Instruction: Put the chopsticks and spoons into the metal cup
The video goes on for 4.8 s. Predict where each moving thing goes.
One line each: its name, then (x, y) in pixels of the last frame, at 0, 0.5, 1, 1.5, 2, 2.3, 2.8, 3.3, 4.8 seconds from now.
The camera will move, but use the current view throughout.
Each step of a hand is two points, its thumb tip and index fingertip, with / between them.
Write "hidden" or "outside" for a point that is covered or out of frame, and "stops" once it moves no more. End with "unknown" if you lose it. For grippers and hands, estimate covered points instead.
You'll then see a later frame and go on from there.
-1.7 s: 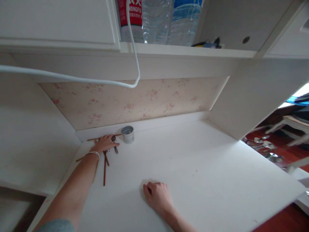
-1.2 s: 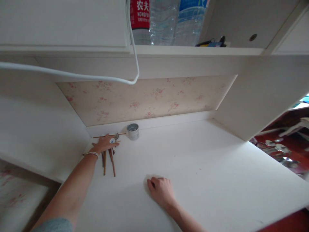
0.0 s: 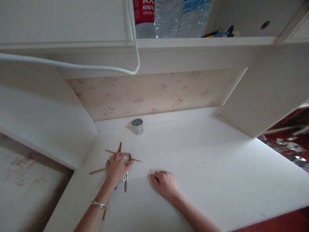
metal cup: (138, 126) (138, 126) (138, 126) (138, 127) (147, 136) (156, 152) stops
brown wooden chopstick: (118, 158) (115, 168) stops
brown wooden chopstick: (119, 163) (117, 170) stops
white ceramic spoon: (124, 173) (122, 171) (120, 165) stops
left hand: (131, 161)/(127, 155) (130, 161)/(126, 152) (124, 177)/(123, 173) (137, 209)/(134, 222) (134, 205)/(132, 217) (126, 195)/(124, 204) (127, 194)/(125, 203) (162, 180)/(153, 190) (125, 172)/(125, 172)
right hand: (153, 174)/(155, 182) (152, 176)/(155, 184) (148, 158)/(148, 155) (138, 131)/(140, 126) (149, 139)/(149, 137) (160, 156)/(160, 154) (160, 163)/(158, 155) (166, 175)/(169, 183) (163, 176)/(166, 183)

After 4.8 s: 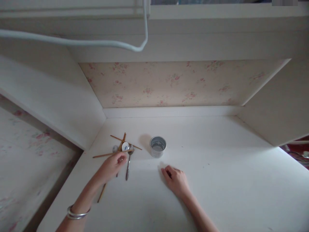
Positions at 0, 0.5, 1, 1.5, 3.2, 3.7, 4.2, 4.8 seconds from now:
light wooden chopstick: (111, 154) (114, 153) (143, 123) (158, 133) stops
light wooden chopstick: (126, 142) (126, 142) (126, 142) (126, 142) (125, 141) (109, 136) (139, 132) (164, 127)
left hand: (127, 159)/(128, 159) (119, 151)/(121, 152) (145, 122)/(144, 120) (159, 132)/(159, 133) (149, 170)/(152, 164) unknown
right hand: (164, 169)/(166, 176) (164, 169)/(166, 176) (165, 169)/(166, 176) (165, 170)/(166, 176) (116, 143)/(120, 139) (106, 138)/(107, 136) (131, 145)/(136, 130) (161, 131)/(160, 130)

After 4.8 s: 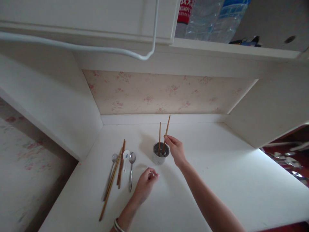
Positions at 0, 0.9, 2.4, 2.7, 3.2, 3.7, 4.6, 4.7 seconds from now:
light wooden chopstick: (167, 133) (161, 139) stops
light wooden chopstick: (113, 173) (113, 173) (114, 172) (116, 173) (118, 171) (118, 171) (112, 163) (115, 158)
left hand: (159, 174)/(156, 176) (158, 174)/(156, 176) (113, 182)/(112, 184) (112, 183)/(114, 184) (119, 179)/(117, 182) (118, 178)/(115, 186) (111, 174)/(111, 178) (116, 169)/(115, 173)
right hand: (166, 137)/(163, 136) (162, 142)/(160, 142) (173, 163)/(169, 163) (172, 163)/(168, 164) (171, 164)/(167, 166) stops

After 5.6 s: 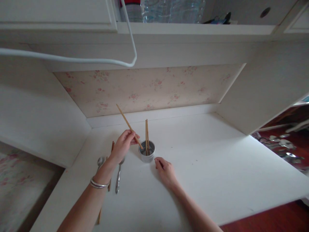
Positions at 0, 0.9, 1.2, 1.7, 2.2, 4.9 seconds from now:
light wooden chopstick: (130, 127) (141, 132) (144, 134) (146, 137) (146, 137) hidden
light wooden chopstick: (101, 209) (101, 209) (101, 209) (101, 209) (101, 209) (123, 158)
left hand: (136, 133)/(136, 135) (144, 136)/(144, 134) (145, 136)/(146, 138) (146, 138)/(146, 139) (148, 135)/(149, 136) unknown
right hand: (157, 160)/(154, 162) (157, 160)/(154, 163) (157, 160)/(155, 163) (157, 160)/(155, 164) (157, 160)/(155, 164) (126, 169)/(127, 150)

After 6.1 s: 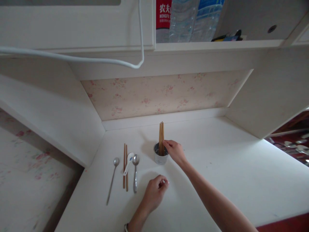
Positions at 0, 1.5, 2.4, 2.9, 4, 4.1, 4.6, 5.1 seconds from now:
brown wooden chopstick: (124, 166) (124, 156) (157, 133) (160, 137) (160, 137) (159, 137) (155, 140) (153, 139)
left hand: (167, 182)/(169, 185) (124, 149)/(121, 152) (157, 133)/(157, 135) (158, 139)/(159, 141) (159, 142)/(159, 143) (158, 143)/(159, 142) (156, 147)/(157, 146) (155, 144)/(155, 145)
right hand: (164, 141)/(161, 143) (179, 157)/(176, 161) (179, 157)/(175, 160) (178, 157)/(175, 160) (178, 157)/(175, 161) (178, 157)/(175, 161) (172, 156)/(169, 149) (169, 153)/(167, 147)

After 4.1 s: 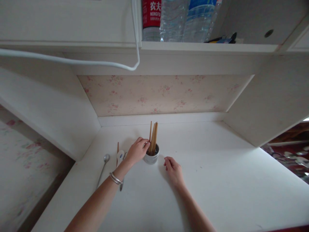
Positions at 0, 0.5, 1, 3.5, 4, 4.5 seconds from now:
brown wooden chopstick: (150, 137) (145, 139) (144, 138) hidden hidden hidden
brown wooden chopstick: (117, 162) (117, 162) (117, 162) (106, 151) (157, 120) (152, 138)
left hand: (149, 143)/(150, 142) (146, 146)/(147, 146) (145, 143)/(146, 144) (144, 177)/(144, 182) (146, 175)/(147, 178) (145, 172)/(142, 161)
right hand: (167, 158)/(164, 161) (160, 156)/(159, 149) (158, 154)/(157, 147) (103, 144)/(103, 143) (157, 117)/(155, 119) (152, 136)/(150, 138)

